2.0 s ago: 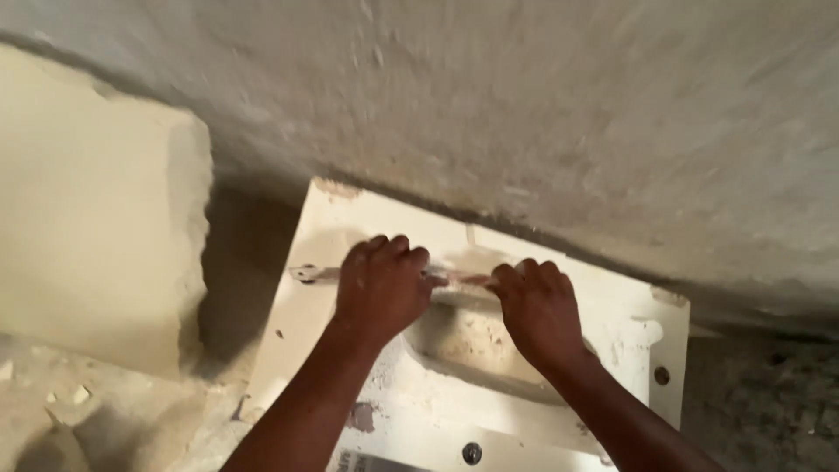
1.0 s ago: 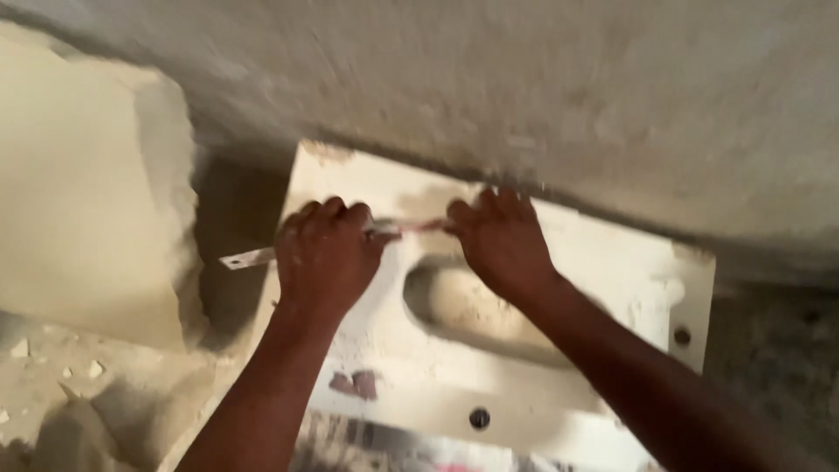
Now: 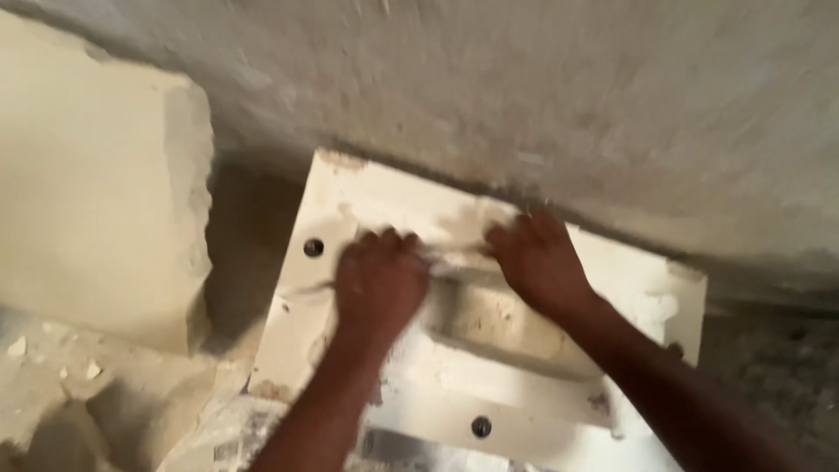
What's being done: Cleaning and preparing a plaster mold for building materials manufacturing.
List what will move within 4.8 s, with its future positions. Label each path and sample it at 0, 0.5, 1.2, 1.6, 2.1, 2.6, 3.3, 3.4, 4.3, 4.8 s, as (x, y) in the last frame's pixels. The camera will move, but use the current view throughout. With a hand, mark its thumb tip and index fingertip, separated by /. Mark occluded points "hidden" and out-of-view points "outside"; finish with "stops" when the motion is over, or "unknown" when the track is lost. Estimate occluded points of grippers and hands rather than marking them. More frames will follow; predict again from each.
orange hacksaw blade: (422, 258) (409, 265) (393, 269) (422, 281) (428, 287) (420, 277) (533, 357) (523, 342) (496, 358) (529, 355)
left hand: (426, 263)/(406, 256) (421, 270)/(398, 264) (406, 269)/(379, 269) (425, 284)/(404, 280) (433, 287)/(416, 285) (421, 279)/(409, 277) (357, 263)/(331, 223) (348, 261)/(327, 224) (351, 257)/(333, 222) (350, 262)/(332, 228)
right hand: (486, 252)/(494, 240) (476, 258)/(485, 250) (456, 250)/(467, 240) (470, 257)/(479, 245) (483, 266)/(490, 250) (483, 264)/(491, 249) (526, 360)/(535, 310) (509, 334)/(522, 284) (492, 298)/(514, 266) (504, 309)/(511, 268)

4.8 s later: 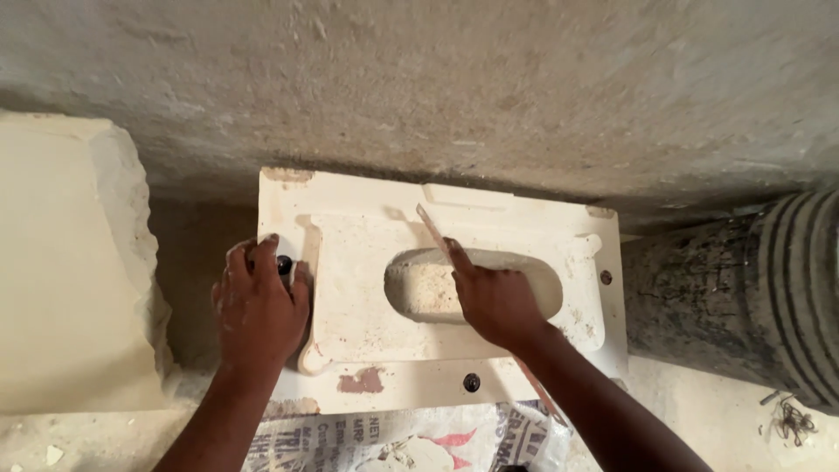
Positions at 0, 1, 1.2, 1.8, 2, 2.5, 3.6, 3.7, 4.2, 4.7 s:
orange hacksaw blade: (488, 315) (457, 317) (452, 328) (421, 330) (390, 346) (418, 355) (580, 346) (586, 344) (582, 332) (574, 345)
left hand: (299, 267)/(272, 236) (305, 267)/(276, 238) (301, 269)/(272, 240) (298, 263)/(281, 236) (295, 267)/(277, 239) (286, 260)/(273, 235) (285, 278)/(270, 262) (286, 282)/(270, 269) (286, 291)/(271, 273) (296, 287)/(280, 269)
right hand: (458, 278)/(458, 239) (431, 273)/(440, 233) (426, 288)/(431, 248) (403, 275)/(415, 234) (369, 299)/(374, 252) (374, 309)/(366, 267) (556, 294)/(564, 267) (563, 297)/(570, 268) (571, 276)/(579, 255) (565, 296)/(574, 275)

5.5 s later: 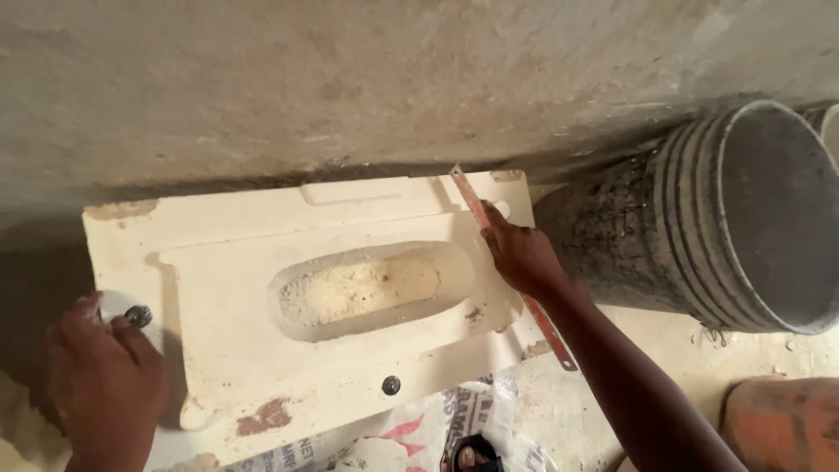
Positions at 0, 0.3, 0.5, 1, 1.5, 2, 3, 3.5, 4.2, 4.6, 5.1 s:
orange hacksaw blade: (513, 267) (508, 299) (497, 295) (460, 335) (482, 321) (479, 324) (505, 310) (474, 355) (451, 373) (456, 347) (483, 323)
left hand: (127, 326)/(92, 311) (124, 331)/(93, 309) (124, 322)/(94, 312) (115, 330)/(83, 312) (117, 343)/(88, 324) (106, 341)/(81, 325) (92, 313)/(85, 327) (105, 317)/(80, 299) (95, 322)/(73, 308) (111, 316)/(80, 294) (128, 310)/(95, 299)
right hand: (487, 236)/(491, 205) (480, 255)/(480, 225) (482, 245)/(491, 217) (461, 271)/(475, 244) (467, 271)/(480, 244) (470, 279)/(482, 256) (484, 276)/(489, 251) (470, 300)/(480, 275) (460, 303)/(470, 275) (446, 294)/(459, 262) (465, 279)/(472, 266)

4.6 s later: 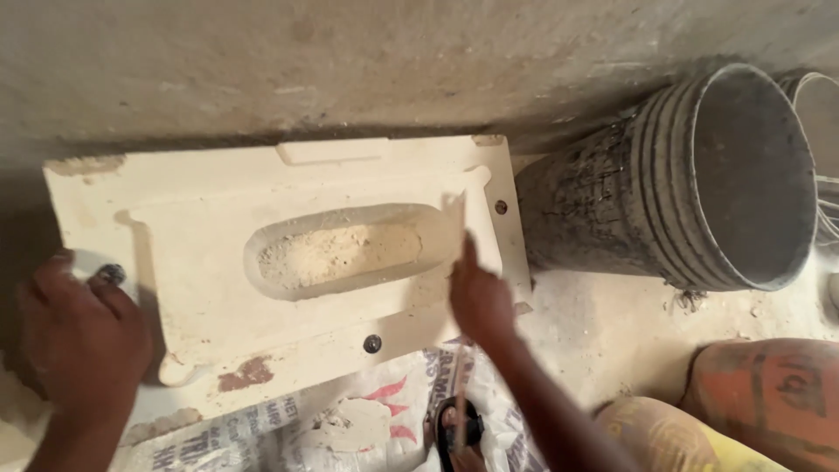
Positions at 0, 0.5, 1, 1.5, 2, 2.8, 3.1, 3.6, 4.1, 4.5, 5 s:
orange hacksaw blade: (463, 321) (493, 298) (402, 364) (354, 362) (507, 326) (479, 322) (525, 283) (328, 324) (383, 287) (349, 259) (415, 256)
left hand: (97, 276)/(62, 252) (118, 270)/(82, 258) (88, 279)/(53, 257) (98, 266)/(66, 243) (99, 259)/(70, 243) (111, 259)/(78, 235) (120, 255)/(90, 231) (102, 256)/(73, 233) (113, 260)/(79, 231) (117, 256)/(90, 231) (122, 250)/(92, 226)
right hand: (455, 266)/(470, 233) (476, 251)/(483, 238) (402, 312)/(416, 276) (333, 333)/(339, 282) (479, 289)/(478, 254) (426, 285)/(412, 246) (520, 226)/(529, 196) (330, 283)/(330, 235) (383, 229)/(395, 207) (323, 219)/(332, 170) (393, 218)/(396, 174)

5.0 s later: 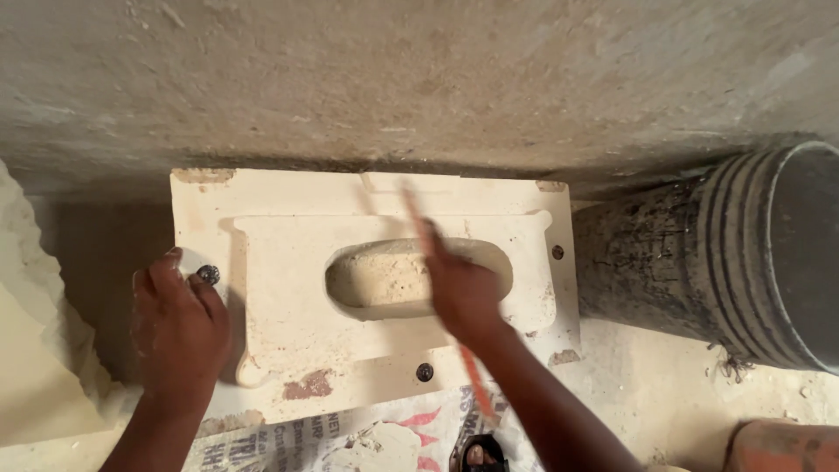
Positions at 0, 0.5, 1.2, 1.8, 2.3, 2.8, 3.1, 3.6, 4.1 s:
orange hacksaw blade: (450, 302) (521, 307) (371, 299) (403, 276) (359, 348) (334, 363) (322, 335) (320, 312) (347, 335)
left hand: (196, 282)/(176, 259) (192, 288)/(173, 265) (188, 288)/(167, 262) (208, 278)/(181, 249) (106, 374)/(86, 356) (176, 447)/(139, 420) (237, 398)/(227, 388) (228, 378)/(221, 380) (249, 388)/(232, 386)
right hand: (430, 265)/(435, 224) (516, 253)/(532, 231) (330, 262)/(336, 213) (359, 242)/(344, 192) (307, 347)/(281, 310) (298, 369)/(250, 353) (287, 367)/(265, 362) (289, 338)/(262, 345) (312, 345)/(284, 347)

